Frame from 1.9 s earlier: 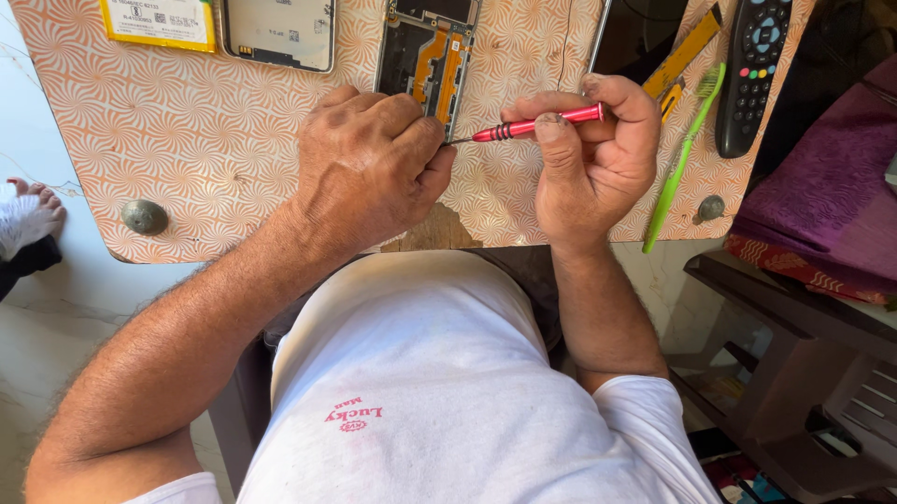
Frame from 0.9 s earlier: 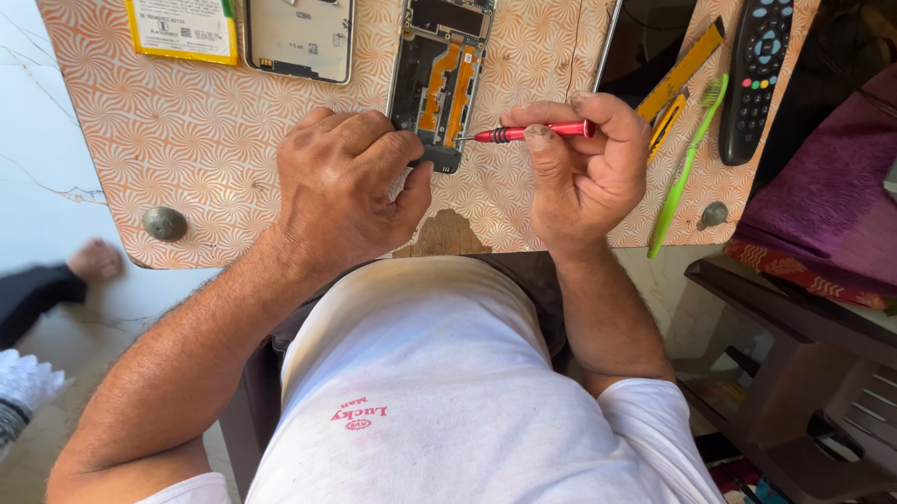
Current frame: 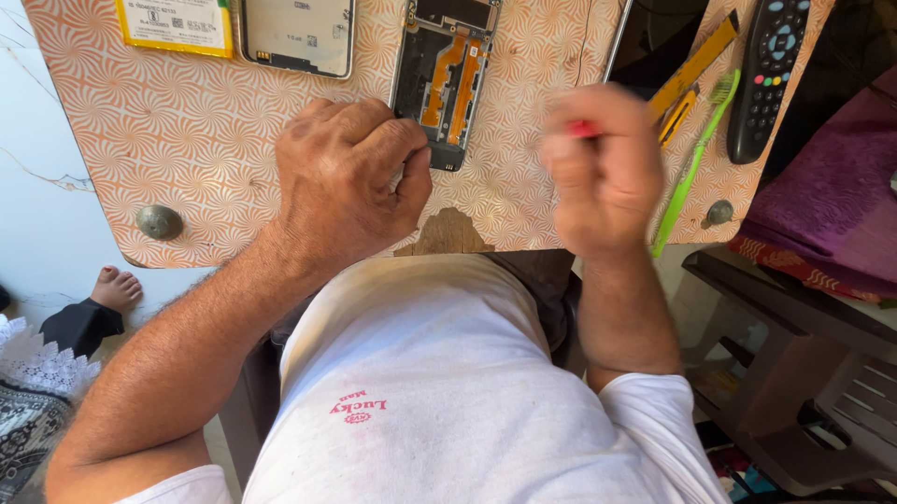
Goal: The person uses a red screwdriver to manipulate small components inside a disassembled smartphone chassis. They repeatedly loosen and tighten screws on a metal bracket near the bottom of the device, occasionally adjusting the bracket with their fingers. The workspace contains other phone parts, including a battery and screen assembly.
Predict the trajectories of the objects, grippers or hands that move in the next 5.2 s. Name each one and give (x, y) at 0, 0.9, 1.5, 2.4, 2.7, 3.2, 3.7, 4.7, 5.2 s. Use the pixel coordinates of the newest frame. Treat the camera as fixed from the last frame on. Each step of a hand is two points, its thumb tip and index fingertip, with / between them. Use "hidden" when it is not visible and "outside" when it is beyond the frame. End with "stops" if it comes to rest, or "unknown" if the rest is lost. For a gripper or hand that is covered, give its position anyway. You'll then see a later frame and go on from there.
red precision screwdriver: (577, 129) (460, 138) (485, 138) (437, 140) (495, 124) (533, 126) (518, 115) (521, 111) (529, 111)
left hand: (417, 143)/(413, 150) (415, 147)/(409, 147) (405, 139)/(404, 144) (408, 142)/(404, 144) (413, 143)/(411, 136) (379, 114)/(380, 118) (380, 113)/(378, 113) (380, 114)/(378, 114) (403, 124)/(406, 123)
right hand: (538, 139)/(557, 110) (463, 131)/(470, 124) (477, 133)/(473, 120) (456, 138)/(461, 117) (484, 121)/(494, 115) (543, 137)/(573, 87) (529, 116)/(563, 73) (540, 111)/(574, 66) (548, 108)/(585, 66)

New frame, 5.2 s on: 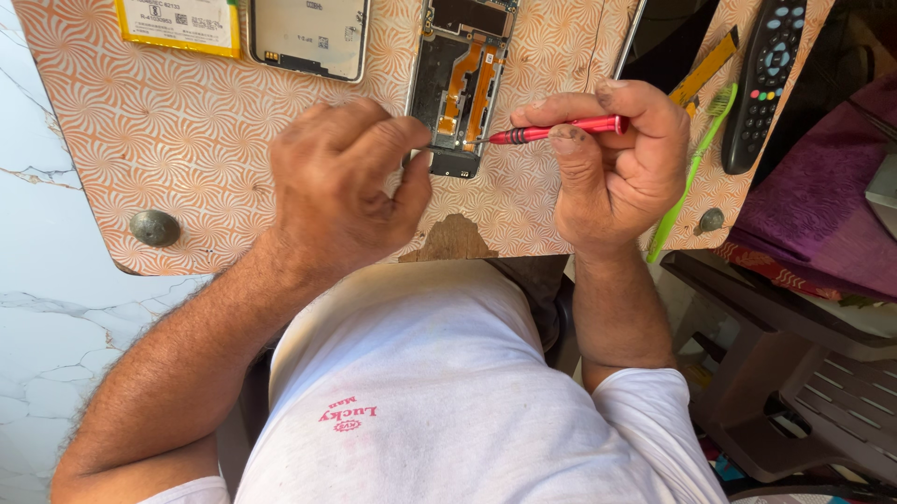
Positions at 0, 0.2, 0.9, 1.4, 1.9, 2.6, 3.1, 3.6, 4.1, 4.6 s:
red precision screwdriver: (549, 132) (552, 134) (535, 139) (536, 136) (532, 136) (527, 136) (526, 132) (528, 130) (515, 136) (509, 135)
left hand: (418, 138)/(422, 137) (434, 161)/(431, 139) (435, 157)/(431, 152) (426, 148)/(424, 159) (425, 148)/(424, 158) (426, 147)/(421, 163) (426, 148)/(420, 157) (423, 153)/(420, 152) (364, 150)/(361, 161) (367, 148)/(368, 160)
right hand: (569, 129)/(607, 91) (572, 132)/(615, 91) (564, 142)/(608, 92) (563, 139)/(612, 91) (557, 139)/(606, 89) (549, 130)/(597, 89) (551, 124)/(594, 82) (555, 122)/(598, 83) (534, 142)/(570, 96) (527, 142)/(562, 98)

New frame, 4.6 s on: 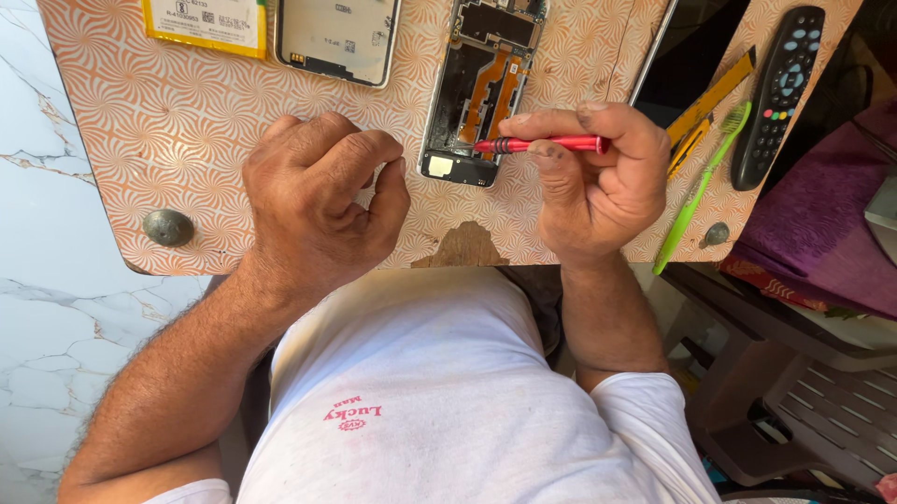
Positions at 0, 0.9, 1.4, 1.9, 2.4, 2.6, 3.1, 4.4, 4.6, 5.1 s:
red precision screwdriver: (533, 146) (576, 173) (573, 177) stops
left hand: (389, 152)/(391, 165) (386, 149)/(385, 160) (386, 146)/(390, 160) (387, 148)/(392, 160) (387, 148)/(392, 160) (388, 146)/(392, 160) (420, 169)/(424, 175) (468, 257)/(495, 194) (467, 258)/(494, 196) (469, 260)/(504, 198)
right hand: (551, 154)/(589, 112) (606, 174)/(647, 141) (601, 176)/(637, 144) (601, 177)/(635, 144) (601, 175)/(635, 145) (601, 175)/(634, 145) (597, 176)/(632, 144) (588, 173)/(622, 144) stops

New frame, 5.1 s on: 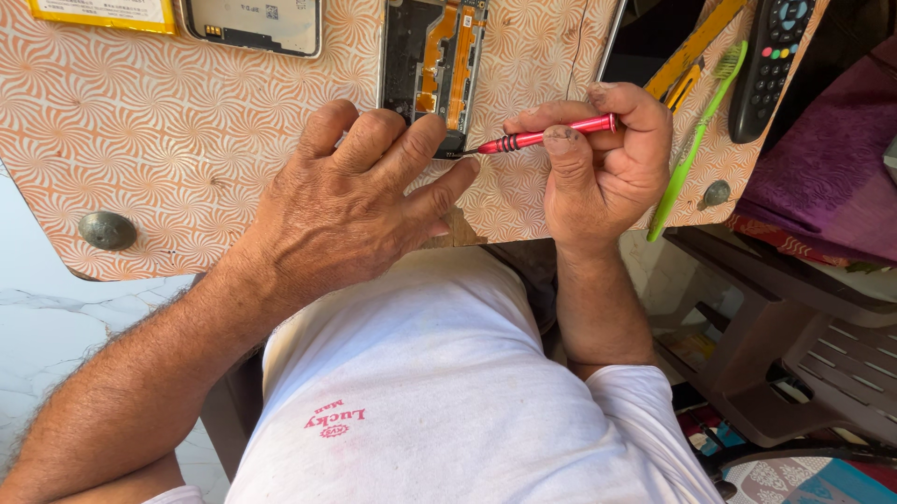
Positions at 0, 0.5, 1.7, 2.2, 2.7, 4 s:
red precision screwdriver: (540, 137) (538, 138) (555, 145) (549, 151) (546, 146) (549, 159)
left hand: (439, 237)/(470, 167) (442, 235)/(464, 162) (430, 246)/(453, 167) (431, 244)/(455, 168) (431, 245)/(455, 169) (435, 241)/(431, 183)
right hand: (561, 131)/(598, 95) (562, 130)/(598, 93) (586, 139)/(627, 106) (575, 148)/(614, 115) (570, 145)/(609, 110) (577, 157)/(619, 124)

